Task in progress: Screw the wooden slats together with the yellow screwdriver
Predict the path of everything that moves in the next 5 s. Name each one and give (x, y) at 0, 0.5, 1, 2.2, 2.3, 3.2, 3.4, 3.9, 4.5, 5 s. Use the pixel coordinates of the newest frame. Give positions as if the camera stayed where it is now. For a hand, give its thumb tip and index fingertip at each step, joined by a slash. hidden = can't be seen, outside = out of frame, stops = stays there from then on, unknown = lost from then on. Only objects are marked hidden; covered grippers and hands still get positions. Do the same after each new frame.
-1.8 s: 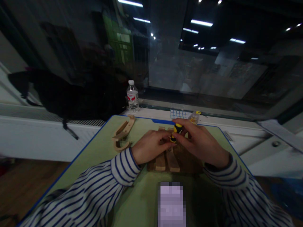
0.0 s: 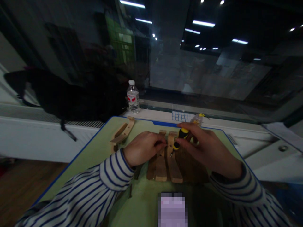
left hand: (164, 145)/(168, 147) (168, 148)/(175, 147) (176, 152)/(179, 143) (177, 150)/(178, 144) (177, 150)/(179, 144) (178, 150)/(176, 144) (177, 150)/(176, 146) (175, 149)/(177, 147) (176, 149)/(178, 145) (178, 150)/(177, 147)

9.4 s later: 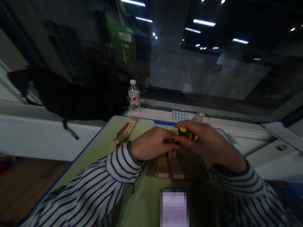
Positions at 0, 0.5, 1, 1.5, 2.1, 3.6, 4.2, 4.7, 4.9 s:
right hand: (178, 139)/(175, 129) (180, 140)/(173, 122) (180, 140)/(173, 130) (179, 140)/(174, 131) (181, 139)/(173, 125) (177, 140)/(176, 131) stops

